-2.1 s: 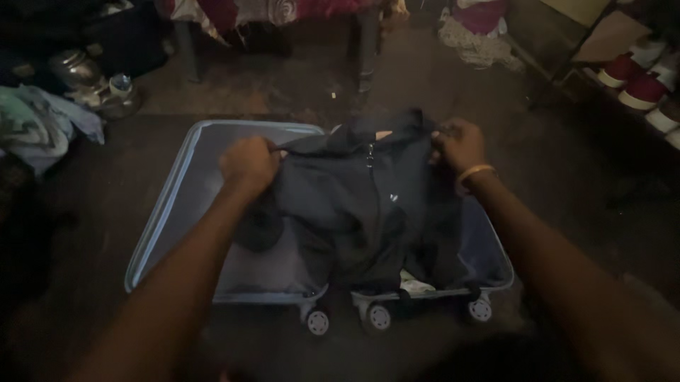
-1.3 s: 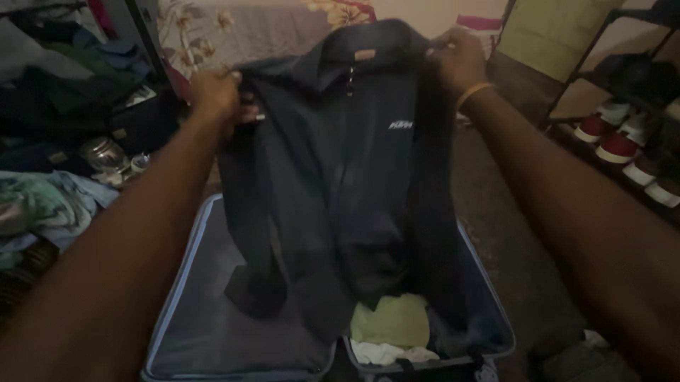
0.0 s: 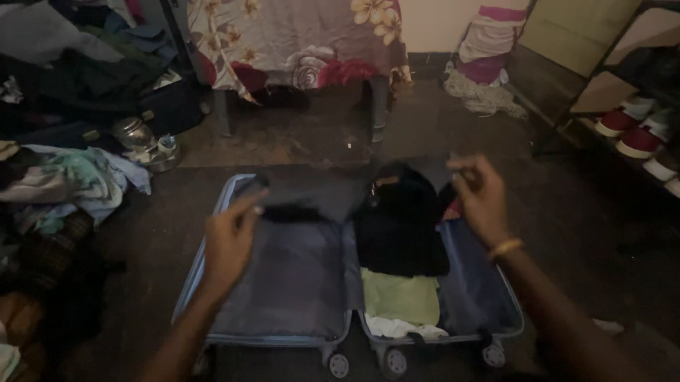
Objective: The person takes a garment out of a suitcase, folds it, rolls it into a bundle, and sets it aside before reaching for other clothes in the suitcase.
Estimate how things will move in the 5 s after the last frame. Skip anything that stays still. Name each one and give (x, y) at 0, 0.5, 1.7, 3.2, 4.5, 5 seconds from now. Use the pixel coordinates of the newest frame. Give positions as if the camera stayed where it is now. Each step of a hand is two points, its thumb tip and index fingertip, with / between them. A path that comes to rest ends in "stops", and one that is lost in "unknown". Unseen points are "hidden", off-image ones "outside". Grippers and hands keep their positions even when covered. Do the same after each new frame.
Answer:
dark zip-up jacket: (345, 196) (339, 239) (343, 273) (322, 240) (368, 171) (360, 85)
left hand: (256, 213)/(261, 194) (266, 292)/(272, 273) (267, 332)/(259, 320) (303, 319)/(302, 312) (299, 106)/(283, 124) outside
right hand: (452, 175)/(451, 167) (449, 289)/(444, 284) (410, 349)/(416, 306) (433, 245)/(436, 238) (497, 80)/(494, 84) outside

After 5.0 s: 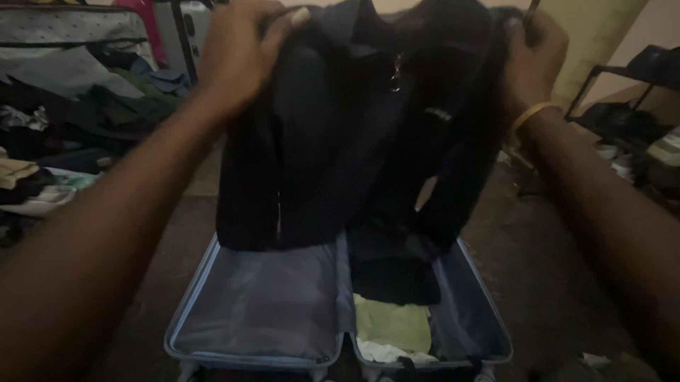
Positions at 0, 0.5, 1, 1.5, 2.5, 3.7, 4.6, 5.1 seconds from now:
dark zip-up jacket: (351, 133) (368, 150) (360, 214) (356, 257) (348, 279) (346, 281) (348, 286) (350, 279)
left hand: (293, 25)/(289, 29) outside (277, 58)/(267, 81) (307, 166)/(302, 164) (309, 190)/(325, 165) (302, 206)/(317, 192) (346, 193)/(329, 146) (349, 196)/(309, 152)
right hand: (514, 20)/(508, 19) outside (461, 61)/(459, 61) (429, 148)/(408, 142) (384, 188)/(369, 176) (382, 191)/(366, 183) (348, 194)/(356, 168) (371, 177)/(369, 155)

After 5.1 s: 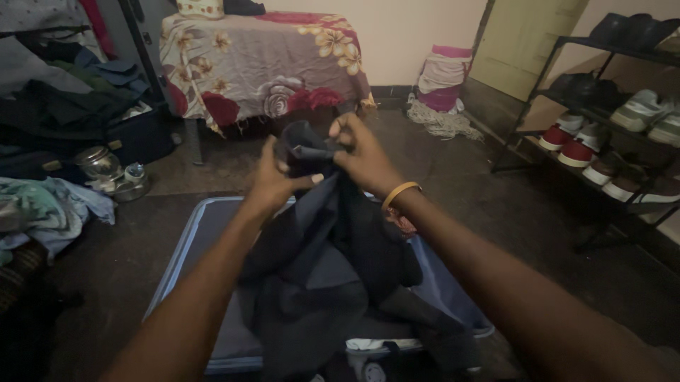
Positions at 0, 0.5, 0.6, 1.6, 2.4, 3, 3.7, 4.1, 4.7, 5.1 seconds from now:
dark zip-up jacket: (324, 265) (326, 255) (327, 255) (316, 242) (331, 202) (334, 196) (332, 159) (321, 169) (319, 206) (309, 209)
left hand: (317, 180)/(271, 136) (328, 155)/(321, 126) (330, 147)/(318, 129) (304, 99)/(289, 72) (252, 73)/(224, 50) (255, 83)/(241, 66) (233, 49)/(214, 29) (221, 71)/(210, 58) (182, 113)/(165, 97) (201, 137)/(193, 127)
right hand: (338, 159)/(334, 135) (348, 153)/(347, 131) (344, 160)/(348, 133) (341, 180)/(321, 185) (383, 177)/(372, 148) (396, 179)/(394, 148) (464, 113)/(471, 72) (440, 136)/(439, 129) (416, 204)/(421, 170) (433, 185)/(433, 177)

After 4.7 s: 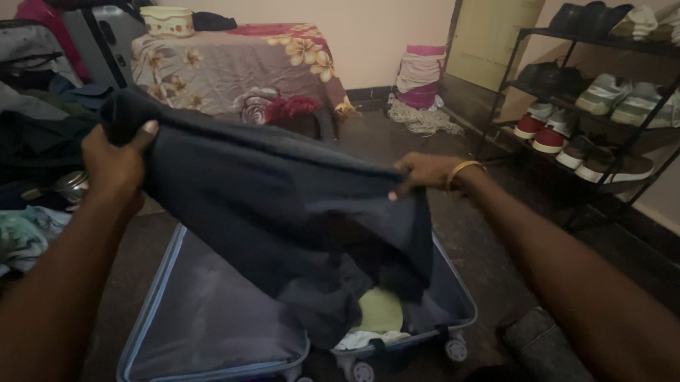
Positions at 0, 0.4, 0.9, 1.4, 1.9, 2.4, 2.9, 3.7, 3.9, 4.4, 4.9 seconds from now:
dark zip-up jacket: (297, 207) (291, 211) (287, 216) (280, 223) (272, 241) (258, 250) (251, 266) (258, 269) (257, 271) (260, 269) (275, 269)
left hand: (155, 126)/(138, 112) (177, 149)/(169, 140) (168, 152)/(163, 141) (159, 168)/(146, 158) (150, 199)/(125, 195) (129, 235)/(112, 229) (131, 269)/(112, 272) (145, 285)/(128, 299) (148, 286)/(126, 304) (146, 288)/(123, 305) (161, 290)/(142, 304)
right hand: (391, 198)/(397, 165) (412, 179)/(411, 172) (398, 192)/(400, 181) (389, 187)/(387, 182) (364, 193)/(359, 183) (344, 197)/(342, 195) (322, 226)/(325, 204) (329, 278)/(346, 273) (326, 275)/(340, 273) (355, 257)/(358, 261) (379, 242)/(379, 218)

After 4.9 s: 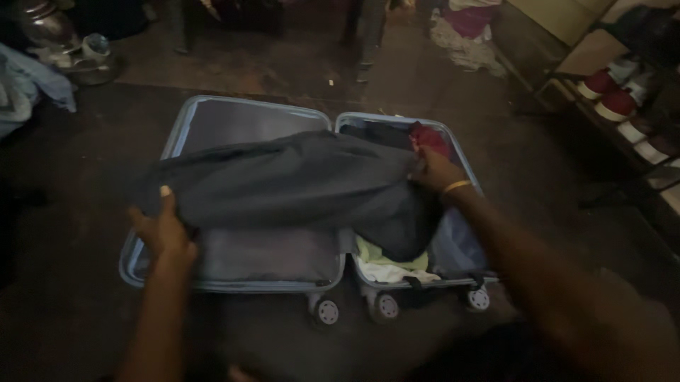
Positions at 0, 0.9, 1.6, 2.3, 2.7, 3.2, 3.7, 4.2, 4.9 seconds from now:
dark zip-up jacket: (297, 189) (298, 191) (297, 189) (300, 187) (300, 208) (301, 209) (294, 206) (290, 211) (287, 211)
left hand: (165, 188)/(137, 200) (203, 196)/(170, 189) (183, 192)/(172, 186) (182, 199)/(168, 200) (171, 223)/(113, 234) (278, 200)/(263, 173) (242, 183)/(199, 163) (241, 187)/(206, 167) (266, 170)/(246, 143)
right hand: (412, 181)/(417, 155) (413, 229)/(411, 235) (422, 235)/(421, 224) (459, 202)/(459, 190) (456, 260)/(455, 261) (402, 215)/(401, 206) (410, 191)/(416, 194) (398, 192)/(401, 185) (387, 173)/(387, 170)

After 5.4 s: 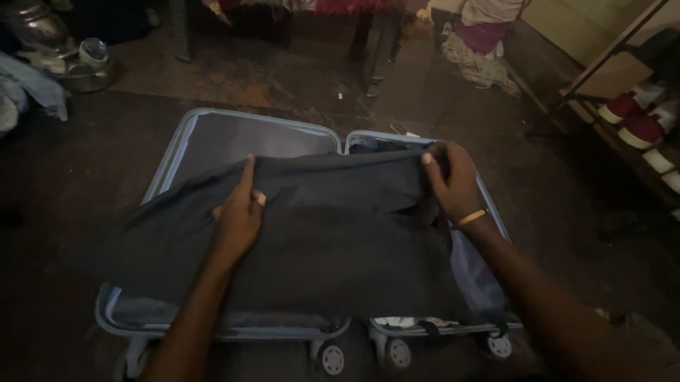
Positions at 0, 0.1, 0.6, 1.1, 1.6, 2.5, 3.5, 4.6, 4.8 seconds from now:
left hand: (261, 200)/(244, 159) (263, 195)/(244, 157) (244, 189)/(238, 181) (191, 211)/(193, 193) (211, 229)/(184, 195) (267, 227)/(244, 205) (312, 179)/(297, 167) (275, 180)/(267, 171) (271, 178)/(266, 168)
right hand: (430, 156)/(436, 150) (425, 177)/(432, 156) (438, 243)/(430, 214) (462, 260)/(464, 250) (449, 301)/(441, 289) (418, 283)/(437, 268) (419, 288)/(428, 280) (434, 196)/(440, 188) (461, 190)/(465, 180)

